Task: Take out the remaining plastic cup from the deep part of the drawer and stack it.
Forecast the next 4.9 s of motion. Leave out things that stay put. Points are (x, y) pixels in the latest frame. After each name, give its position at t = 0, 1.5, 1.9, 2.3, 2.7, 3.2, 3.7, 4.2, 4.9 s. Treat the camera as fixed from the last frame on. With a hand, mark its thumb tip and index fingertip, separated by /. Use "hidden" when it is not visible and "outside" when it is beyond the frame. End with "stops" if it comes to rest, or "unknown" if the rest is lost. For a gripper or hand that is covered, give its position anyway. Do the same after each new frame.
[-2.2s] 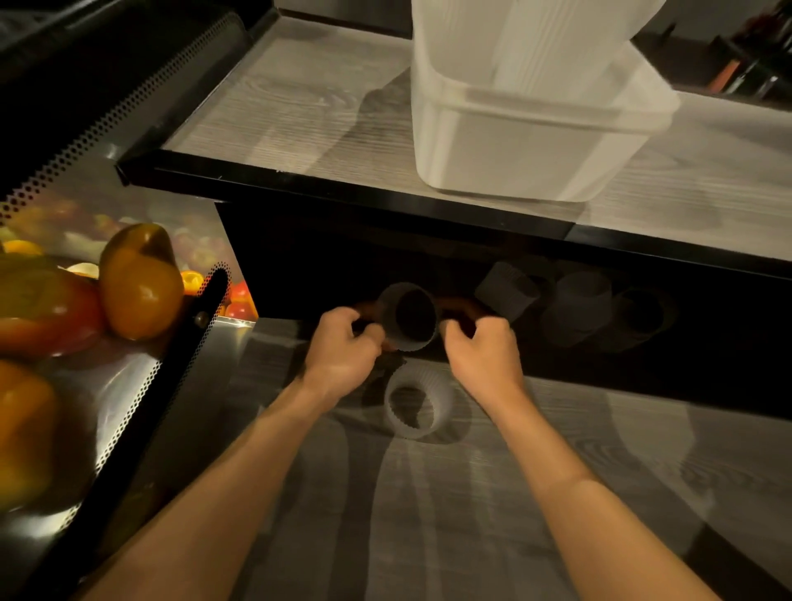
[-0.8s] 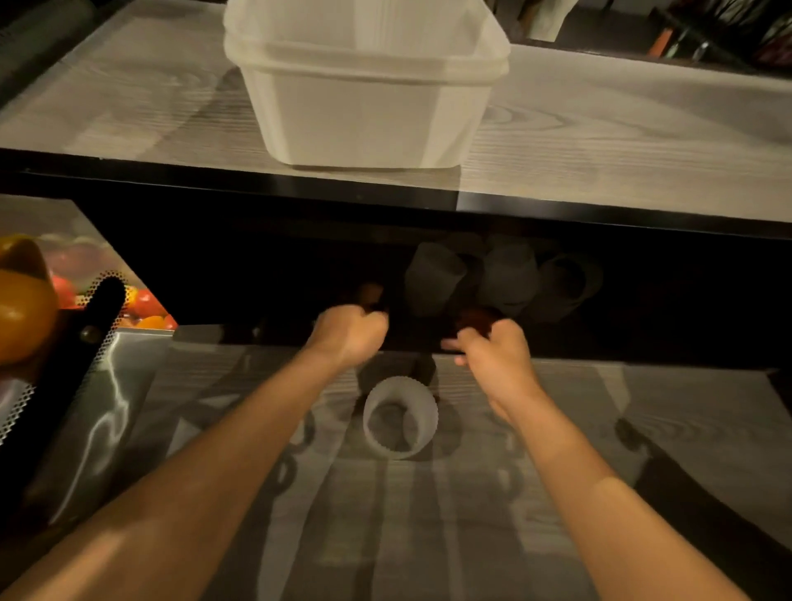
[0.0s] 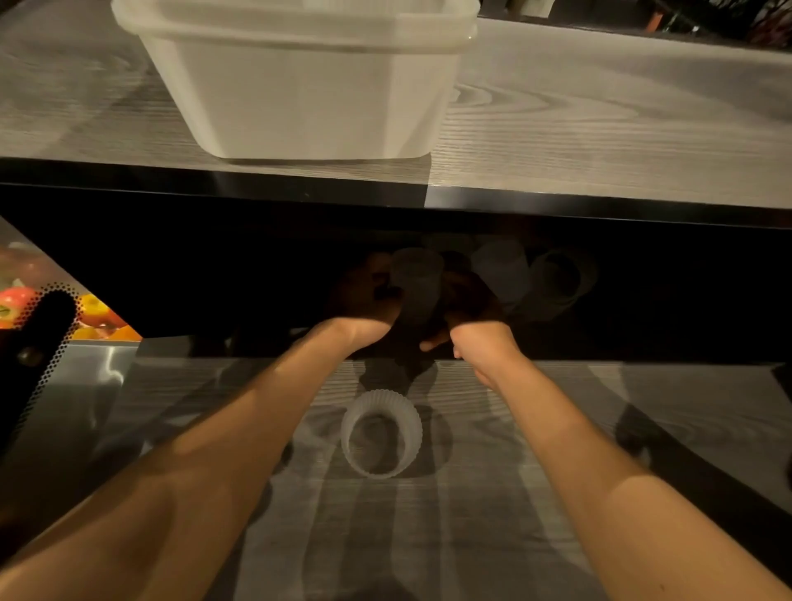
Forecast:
translucent ribbed plastic cup: (416, 283) (385, 423) (416, 441) (445, 444) (445, 444) (445, 444) (445, 444) (445, 444) hidden
translucent ribbed plastic cup: (501, 270) (501, 270) (501, 270) (501, 270) (500, 280) (482, 305) (463, 322) (461, 355) (466, 363)
left hand: (398, 294)/(395, 266) (347, 408)/(348, 403) (380, 414)/(383, 420) (451, 322)/(438, 333) (495, 297)/(486, 285) (450, 285)/(445, 281) (425, 305)/(409, 311) (427, 296)/(435, 311) (565, 260)/(559, 260)
right hand: (427, 325)/(437, 303) (393, 471)/(405, 405) (444, 470)/(429, 421) (532, 343)/(531, 343) (525, 335)/(520, 333) (522, 323)/(524, 326) (503, 322)/(493, 336) (504, 343)/(507, 369) (594, 285)/(597, 276)

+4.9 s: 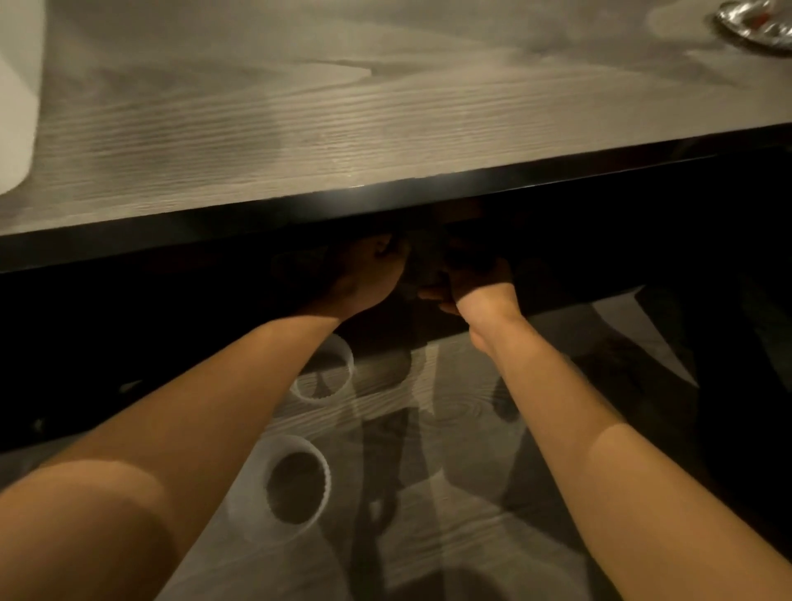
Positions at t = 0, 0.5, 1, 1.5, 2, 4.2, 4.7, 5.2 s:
translucent ribbed plastic cup: (424, 257) (425, 256) (431, 249) (416, 289) (357, 313) hidden hidden (317, 319)
translucent ribbed plastic cup: (295, 265) (295, 265) (295, 265) (295, 265) hidden (336, 272) (327, 277) (319, 282)
left hand: (401, 241)/(402, 239) (402, 239)/(391, 236) (412, 273)/(404, 231) (413, 312)/(406, 274) (348, 352)/(344, 310) (323, 328)/(308, 275) unknown

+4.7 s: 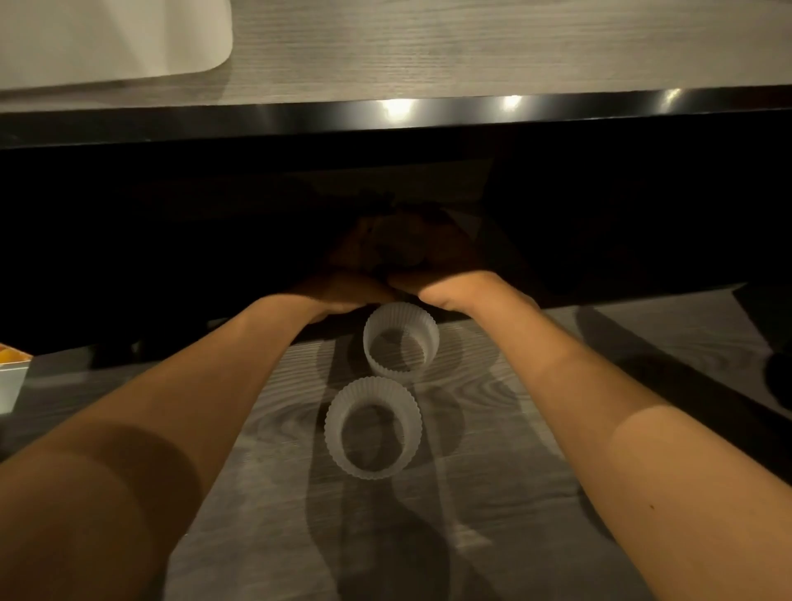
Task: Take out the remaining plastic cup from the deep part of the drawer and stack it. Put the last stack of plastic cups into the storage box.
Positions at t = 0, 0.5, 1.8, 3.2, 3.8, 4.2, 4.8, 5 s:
translucent ribbed plastic cup: (372, 427) (372, 427) (372, 427) (372, 427) (372, 427) (373, 443) (219, 202) hidden
translucent ribbed plastic cup: (401, 341) (401, 341) (401, 341) (409, 333) (400, 326) (379, 408) hidden hidden
translucent ribbed plastic cup: hidden (402, 276) (412, 269) (407, 335) hidden hidden hidden hidden
translucent ribbed plastic cup: (417, 235) (405, 240) (417, 243) (405, 338) hidden hidden hidden hidden

